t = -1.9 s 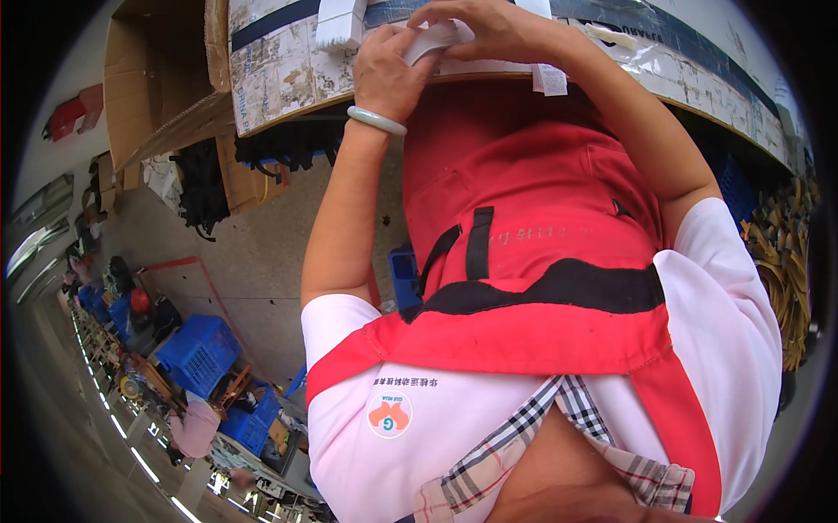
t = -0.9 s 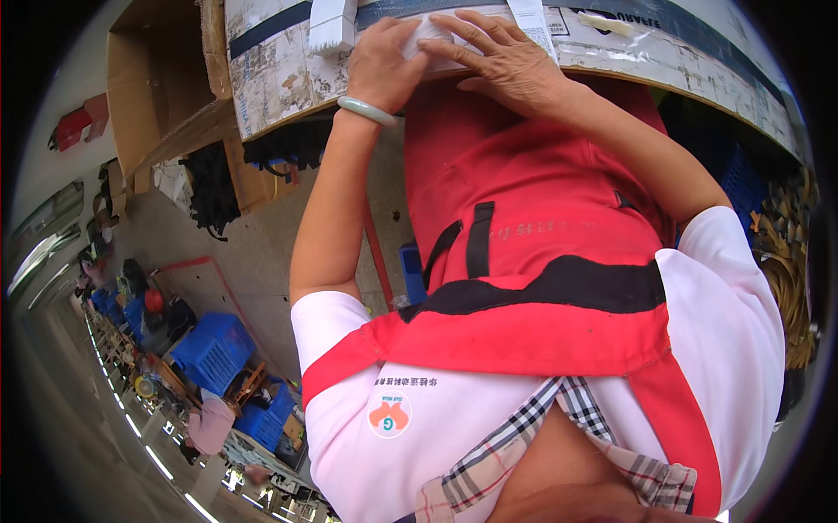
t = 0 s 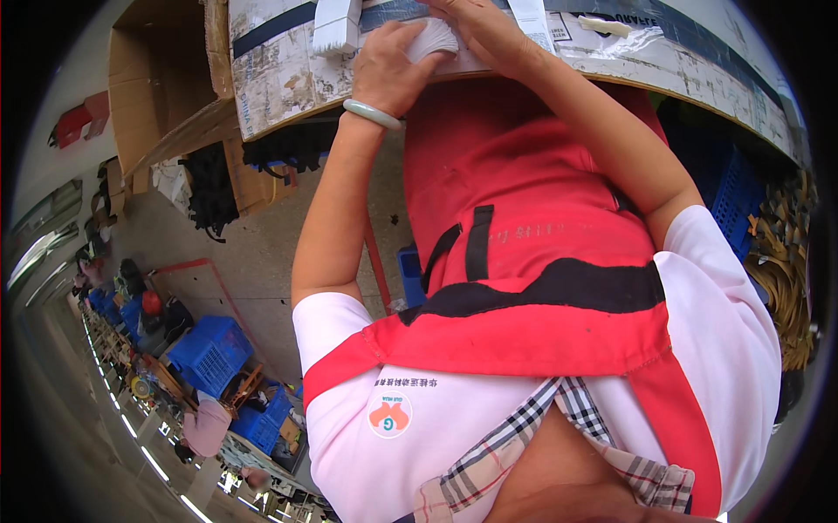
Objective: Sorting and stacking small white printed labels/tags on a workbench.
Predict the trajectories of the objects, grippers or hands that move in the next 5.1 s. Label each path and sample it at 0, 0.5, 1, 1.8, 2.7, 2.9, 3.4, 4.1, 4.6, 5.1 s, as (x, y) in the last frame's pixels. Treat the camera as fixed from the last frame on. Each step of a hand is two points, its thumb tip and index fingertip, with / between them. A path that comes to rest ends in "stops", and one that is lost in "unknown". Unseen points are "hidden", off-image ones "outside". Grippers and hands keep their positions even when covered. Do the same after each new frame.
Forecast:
thick bundle of folded white labels: (433, 41) (432, 41) (435, 45) (422, 43) (476, 69) (489, 75) (512, 79) (656, 31) stops
thin rubber band: hidden hidden hidden outside (518, 52) (493, 36) (517, 80) hidden hidden hidden
left hand: (447, 56)/(426, 30) (439, 55)/(422, 27) (436, 56)/(425, 39) (437, 39)/(432, 23) (490, 67)/(496, 46) (515, 89)/(499, 49) (531, 72)/(493, 39) (606, 174)/(610, 160) (581, 161)/(584, 149) (547, 155)/(550, 145)
right hand: outside (432, 67)/(388, 9) (455, 43)/(432, 25) outside (530, 58)/(528, 73) (525, 34)/(502, 52) (522, 97)/(504, 59) (650, 2)/outside (662, 14)/(652, 9) (590, 27)/(588, 14)

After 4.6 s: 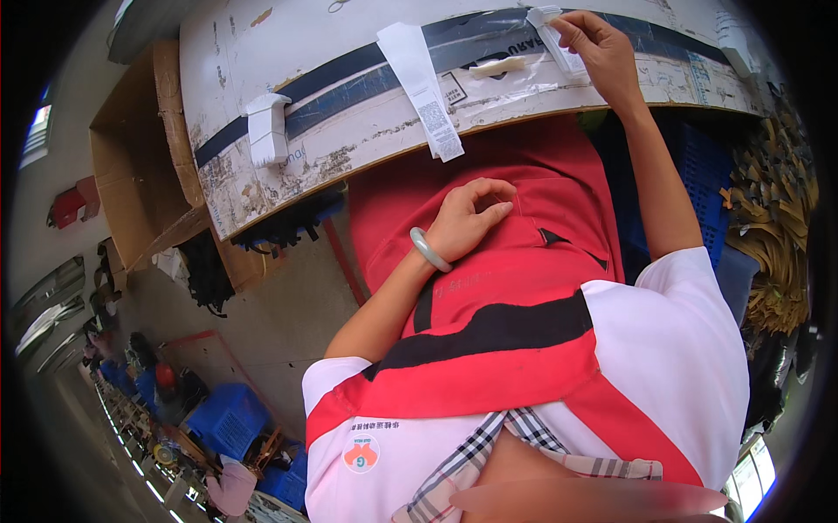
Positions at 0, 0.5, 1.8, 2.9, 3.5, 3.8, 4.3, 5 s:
fanned bunch of folded white labels: hidden hidden hidden (412, 161) (411, 165) (382, 147) (374, 148) (380, 156)
white printed label: hidden hidden hidden hidden hidden (433, 110) (403, 144) (412, 158)
left hand: (506, 209)/(510, 195) (474, 212)/(477, 199) (397, 141)/(397, 131) (428, 161)/(444, 160) (431, 153)/(446, 150) (404, 135)/(412, 129) (397, 136)/(394, 125) (405, 144)/(402, 133)
right hand: (559, 27)/(550, 25) (496, 68)/(490, 54) (430, 92)/(422, 83) (420, 155)/(423, 150) (427, 91)/(421, 80) (421, 86)/(418, 75) (414, 122)/(409, 115) (419, 134)/(420, 128)

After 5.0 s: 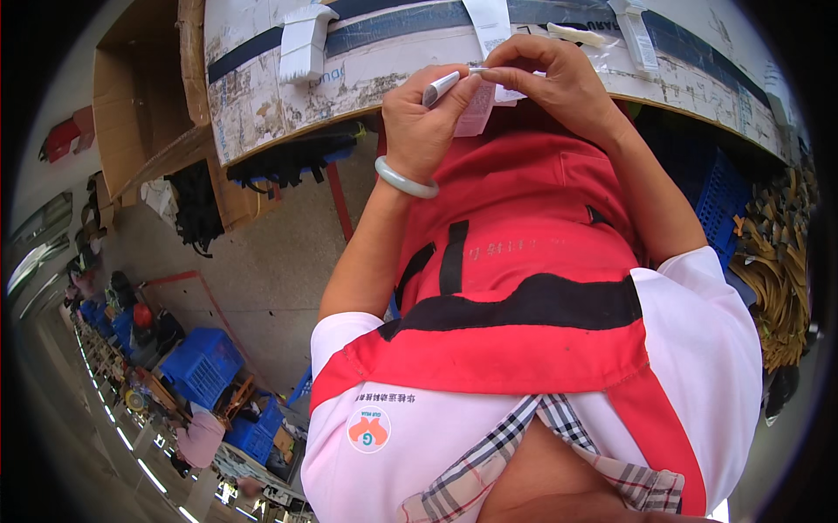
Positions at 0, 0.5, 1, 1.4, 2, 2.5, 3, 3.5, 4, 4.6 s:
fanned bunch of folded white labels: (440, 89) (450, 131) (446, 91) (447, 85) (438, 82) (441, 111) (460, 120) (443, 98) (444, 79) (441, 90)
white printed label: (477, 99) (476, 134) hidden hidden hidden hidden hidden hidden hidden hidden
white printed label: hidden hidden (494, 55) (496, 66) (473, 85) (481, 143) hidden hidden hidden hidden
white printed label: hidden hidden hidden hidden hidden hidden hidden (489, 63) (479, 77) (491, 132)
left hand: (473, 81)/(470, 71) (466, 80)/(499, 109) (476, 82)/(481, 82) (474, 79)/(473, 70) (469, 80)/(465, 70) (453, 70)/(485, 89) (467, 89)/(492, 97) (459, 77)/(477, 82) (472, 75)/(468, 60) (465, 78)/(478, 87)
right hand: (493, 75)/(490, 71) (487, 97)/(487, 104) (491, 36)/(491, 27) (498, 45)/(500, 35) (494, 70)/(488, 59) (494, 120)/(494, 125) (563, 31)/(570, 31) (489, 46)/(486, 31) (501, 64)/(493, 51) (505, 108)/(504, 109)

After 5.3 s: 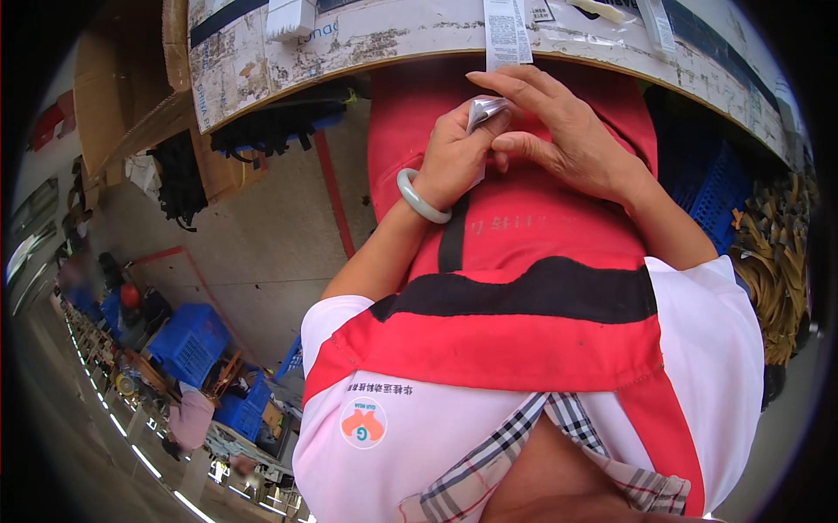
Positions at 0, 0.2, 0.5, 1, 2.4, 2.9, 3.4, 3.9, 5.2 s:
fanned bunch of folded white labels: (484, 112) (485, 116) (484, 119) (496, 131) (501, 146) (497, 140) (501, 142) (500, 137) (499, 134)
left hand: (504, 117)/(516, 115) (507, 118)/(513, 125) (505, 118)/(512, 121) (513, 139)/(523, 116) (521, 151)/(537, 122) (524, 145)/(531, 147) (520, 145)/(530, 152) (523, 144)/(524, 155) (519, 137)/(529, 147)
right hand: (501, 137)/(480, 81) (502, 157)/(480, 92) (505, 161)/(479, 96) (523, 115)/(515, 104) (526, 143)/(522, 129) (522, 142)/(521, 128) (523, 137)/(521, 125) (519, 133)/(520, 121) (524, 122)/(519, 112)

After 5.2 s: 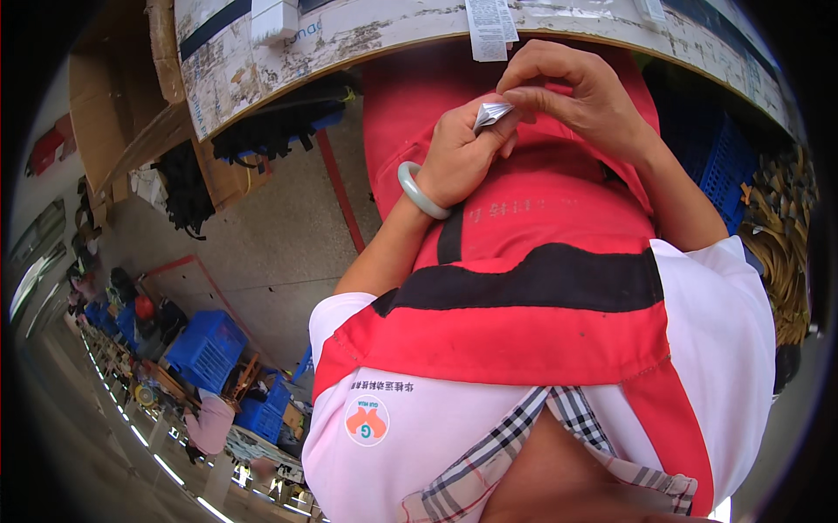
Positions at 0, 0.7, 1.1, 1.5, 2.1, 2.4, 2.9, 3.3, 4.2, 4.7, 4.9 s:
fanned bunch of folded white labels: (491, 115) (473, 94) (475, 35) (443, 48) (449, 67) (449, 74) (450, 56) (420, 28) (427, 46) (445, 66) (437, 53)
white printed label: hidden hidden hidden hidden hidden hidden outside (464, 40) (471, 62) hidden hidden
left hand: (513, 116)/(525, 126) (496, 89)/(509, 92) (467, 38)/(477, 26) (460, 43)/(469, 38) (469, 63)/(480, 57) (468, 71)/(479, 66) (469, 54)/(475, 47) (460, 25)/(455, 10) (464, 39)/(459, 25) (466, 45)/(491, 52) (465, 40)/(484, 43)
right hand: (514, 100)/(509, 90) outside (527, 15)/(521, 7) outside outside outside outside (490, 6)/outside (487, 28)/(485, 26) (480, 14)/(473, 8) outside

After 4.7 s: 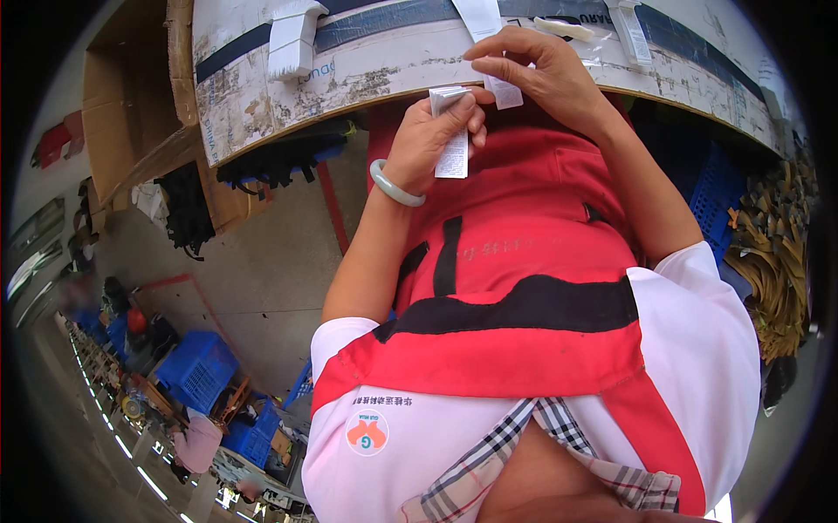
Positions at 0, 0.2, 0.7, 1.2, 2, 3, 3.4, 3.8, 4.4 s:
fanned bunch of folded white labels: (449, 115) (443, 102) (437, 82) (440, 87) (430, 77) (464, 85) (470, 49) (439, 71) (443, 78)
white printed label: hidden (493, 50) (474, 87) (480, 98) hidden hidden hidden hidden hidden
white printed label: hidden hidden hidden hidden (486, 56) (494, 43) (492, 34) (493, 40) (481, 81)
left hand: (469, 96)/(491, 102) (469, 91)/(485, 93) (470, 78)/(465, 66) (471, 84)/(469, 73) (462, 71)/(462, 65) (485, 85)/(486, 69) (477, 52)/(492, 36) (461, 77)/(466, 62) (468, 78)/(470, 61)
right hand: (484, 66)/(478, 59) (488, 32)/(485, 18) (494, 71)/(487, 57) (492, 79)/(489, 76) (487, 40)/(485, 32) (499, 23)/(498, 19) (502, 12)/(496, 10) (510, 14)/(507, 11) (493, 72)/(480, 55)

